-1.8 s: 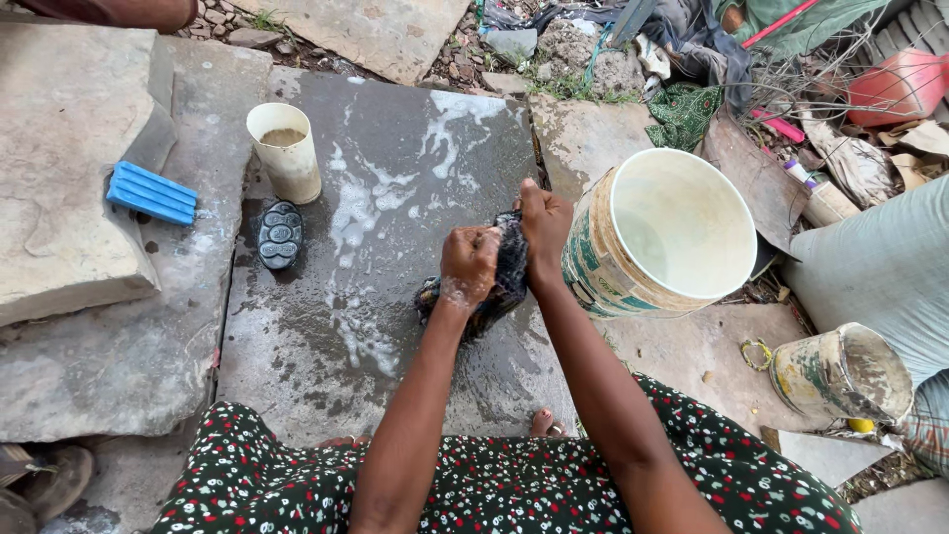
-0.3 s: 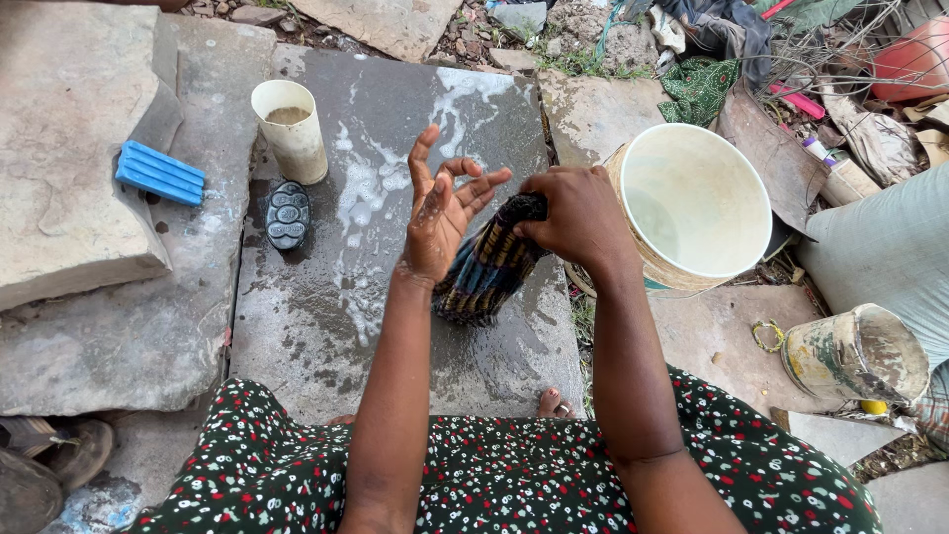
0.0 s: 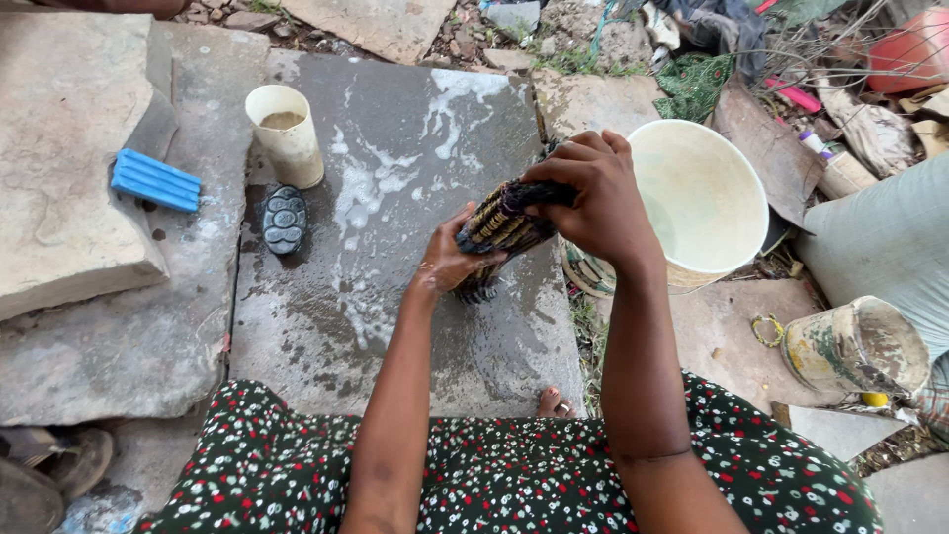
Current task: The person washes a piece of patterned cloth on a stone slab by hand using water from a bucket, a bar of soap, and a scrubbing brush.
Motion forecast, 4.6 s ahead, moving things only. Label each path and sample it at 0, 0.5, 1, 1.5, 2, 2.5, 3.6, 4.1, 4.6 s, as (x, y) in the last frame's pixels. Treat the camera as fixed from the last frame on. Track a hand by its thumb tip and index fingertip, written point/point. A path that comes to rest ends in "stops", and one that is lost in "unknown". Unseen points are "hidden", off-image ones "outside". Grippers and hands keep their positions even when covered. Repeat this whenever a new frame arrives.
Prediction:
dark multicolored patterned cloth: (501, 223) (477, 243) (444, 219) (450, 217) (446, 228) (465, 219) (499, 221) (512, 197) (468, 251)
left hand: (511, 260)/(479, 194) (483, 236)/(472, 179) (440, 205)/(439, 220) (435, 194)/(442, 214) (431, 204)/(435, 229) (438, 201)/(447, 231) (503, 251)/(496, 195) (501, 213)/(488, 175) (455, 206)/(461, 217)
right hand: (533, 214)/(529, 185) (518, 171)/(480, 179) (420, 235)/(439, 257) (435, 225)/(448, 256) (436, 228)/(445, 259) (445, 228)/(461, 257) (503, 233)/(508, 202) (541, 186)/(548, 158) (487, 184)/(496, 211)

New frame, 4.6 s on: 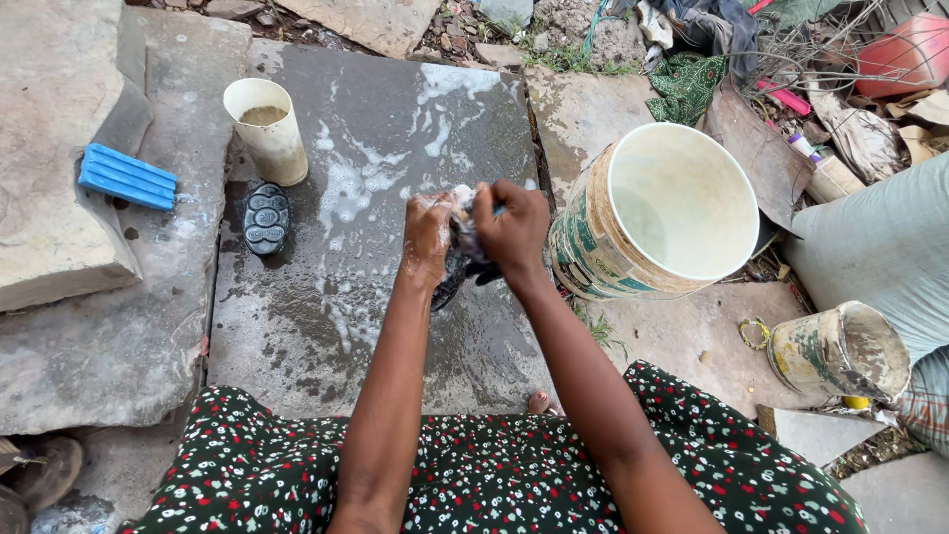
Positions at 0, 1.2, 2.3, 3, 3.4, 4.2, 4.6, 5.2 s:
dark multicolored patterned cloth: (463, 252) (520, 240) (500, 290) (511, 227) (439, 227) (474, 257) (468, 241) (479, 232)
left hand: (448, 206)/(455, 217) (513, 207)/(506, 232) (508, 209)/(477, 190) (490, 223)/(471, 195) (432, 206)/(447, 207) (468, 192)/(470, 220) (441, 183)/(455, 199) (441, 164)/(470, 165)
right hand: (481, 184)/(490, 211) (532, 166)/(540, 201) (502, 273)/(496, 236) (544, 197)/(537, 179) (421, 244)/(449, 264) (503, 177)/(499, 216) (502, 167)/(501, 205) (468, 190)/(506, 142)

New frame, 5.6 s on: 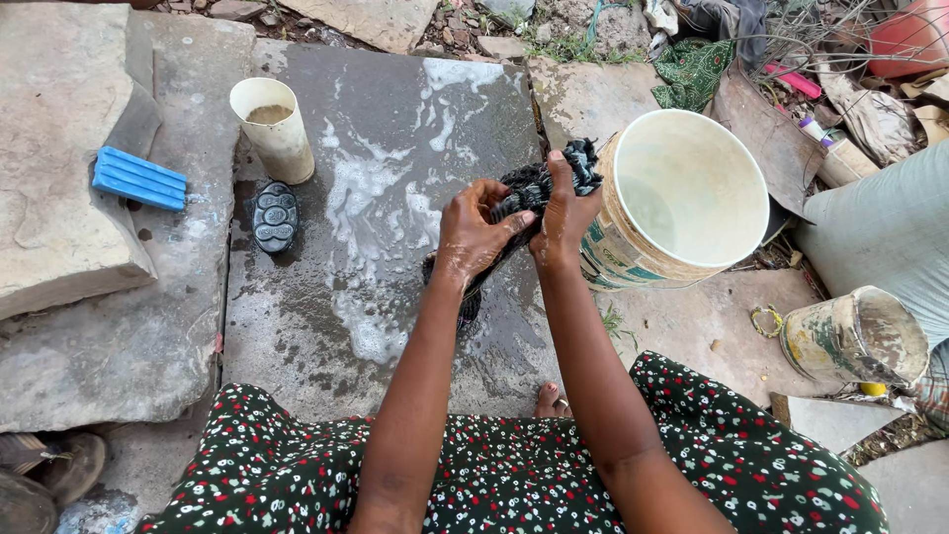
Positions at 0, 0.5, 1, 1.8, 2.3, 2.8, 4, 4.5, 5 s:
dark multicolored patterned cloth: (516, 200) (513, 207) (478, 240) (471, 254) (508, 230) (513, 209) (427, 275) (424, 271) (469, 249)
left hand: (530, 218)/(507, 197) (515, 210)/(518, 192) (456, 190)/(463, 179) (485, 183)/(495, 188) (485, 202)/(493, 193) (520, 221)/(501, 190) (455, 193)/(470, 232) (447, 172)/(473, 225) (484, 178)/(480, 167)
right hand: (557, 157)/(572, 154) (542, 156)/(553, 155) (474, 206)/(475, 173) (506, 185)/(497, 161) (555, 178)/(552, 140) (546, 169)/(549, 146) (503, 166)/(486, 177) (500, 165)/(492, 179) (492, 199)/(495, 186)

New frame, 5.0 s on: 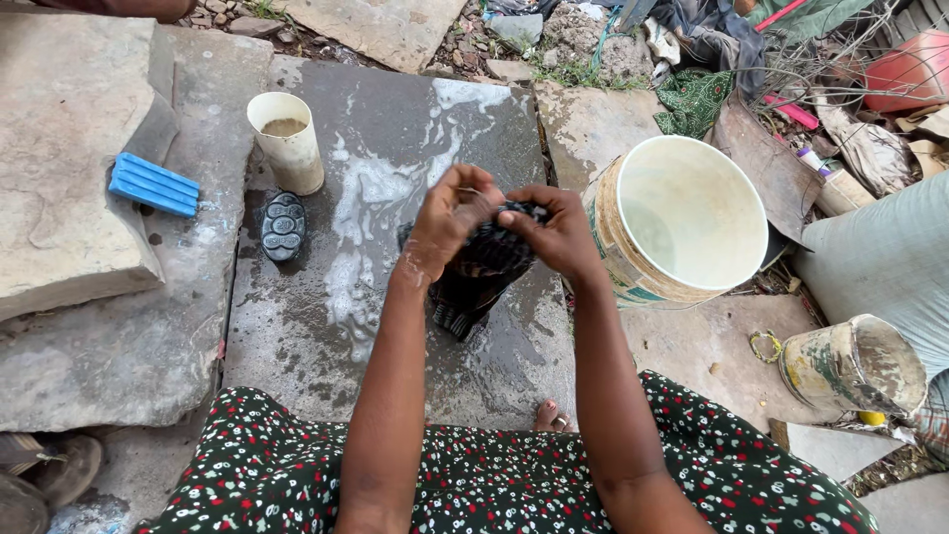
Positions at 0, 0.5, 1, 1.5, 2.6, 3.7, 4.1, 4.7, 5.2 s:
dark multicolored patterned cloth: (477, 267) (471, 276) (491, 302) (499, 280) (458, 280) (515, 274) (473, 272) (481, 299) (500, 248)
left hand: (495, 198)/(490, 187) (455, 207)/(472, 196) (486, 191)/(494, 230) (493, 199)/(494, 237) (421, 159)/(431, 188) (503, 195)/(493, 242) (537, 215)/(557, 182) (393, 194)/(402, 117) (539, 232)/(527, 214)
right hand: (502, 219)/(504, 207) (493, 208)/(498, 215) (501, 187)/(497, 228) (521, 184)/(517, 224) (469, 260)/(474, 237) (530, 174)/(530, 215) (578, 164)/(560, 187) (505, 210)/(506, 233) (536, 158)/(519, 113)

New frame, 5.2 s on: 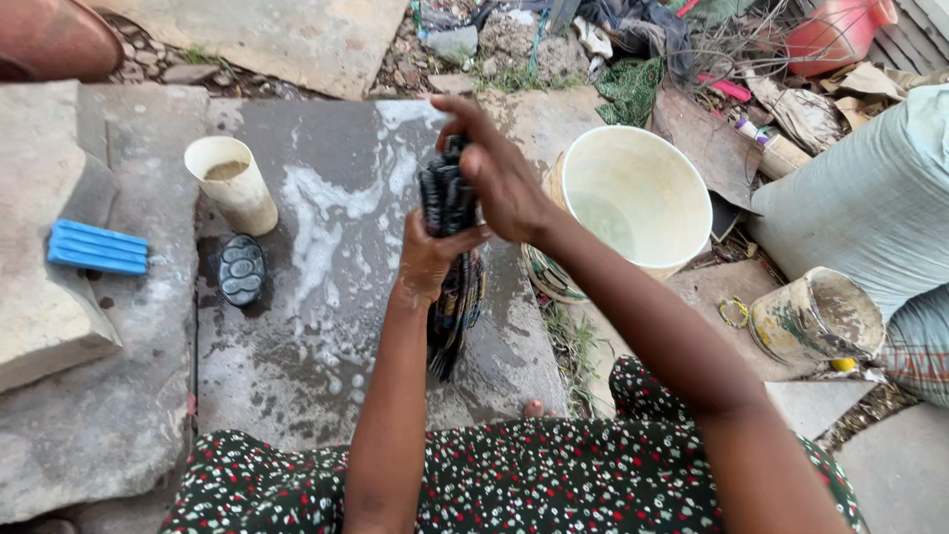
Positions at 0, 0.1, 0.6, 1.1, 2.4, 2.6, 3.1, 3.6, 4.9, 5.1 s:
dark multicolored patterned cloth: (452, 252) (435, 253) (465, 286) (467, 172) (427, 222) (461, 249) (472, 240) (440, 216) (423, 218) (416, 237)
left hand: (489, 231)/(477, 215) (458, 228)/(455, 211) (456, 267)/(512, 269) (448, 198)/(445, 165) (439, 180)/(464, 219) (479, 204)/(503, 264) (433, 279)/(459, 285) (417, 247)/(397, 203) (462, 221)/(465, 212) (424, 192)/(453, 201)
right hand: (468, 160)/(448, 118) (481, 216)/(447, 162) (475, 243)/(470, 203) (532, 182)/(538, 175) (467, 207)/(477, 133) (463, 195)/(478, 149) (535, 123)/(541, 113) (510, 260)/(515, 258) (491, 173)/(479, 156) (483, 199)/(496, 156)

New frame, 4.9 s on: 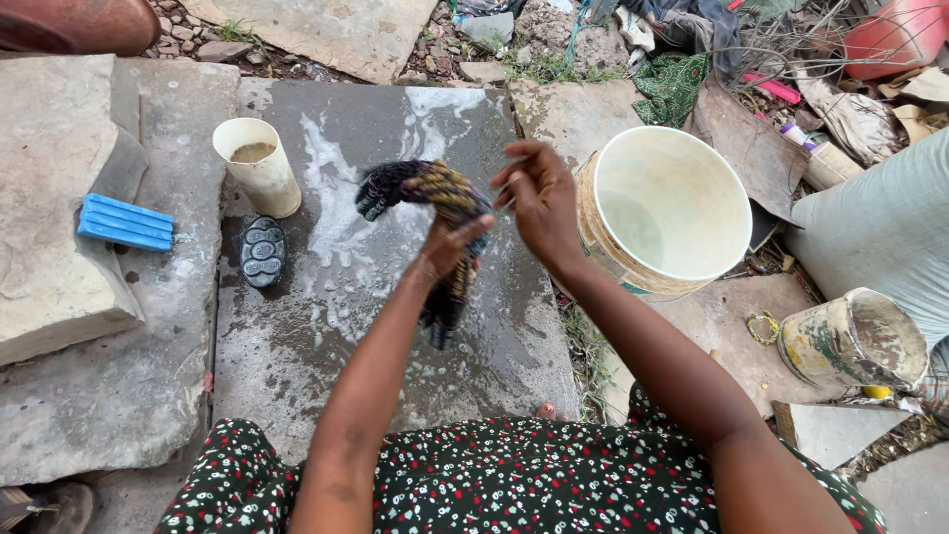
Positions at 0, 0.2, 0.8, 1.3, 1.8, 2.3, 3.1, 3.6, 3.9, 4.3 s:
dark multicolored patterned cloth: (445, 215) (437, 237) (478, 269) (497, 207) (469, 192) (473, 244) (518, 204) (520, 187) (520, 187) (506, 190)
left hand: (485, 220)/(488, 211) (448, 191)/(477, 200) (487, 203)/(523, 266) (453, 261)/(461, 231) (417, 203)/(419, 153) (422, 186)/(430, 174) (483, 237)/(451, 225) (468, 228)/(433, 215) (452, 242)/(421, 222) (453, 237)/(425, 219)
right hand: (519, 174)/(508, 156) (508, 199)/(525, 155) (495, 188)/(499, 152) (559, 159)/(576, 134) (510, 238)/(512, 234) (487, 281)/(487, 280) (540, 186)/(520, 195) (557, 172)/(529, 183) (550, 177)/(524, 186) (532, 194)/(514, 206)

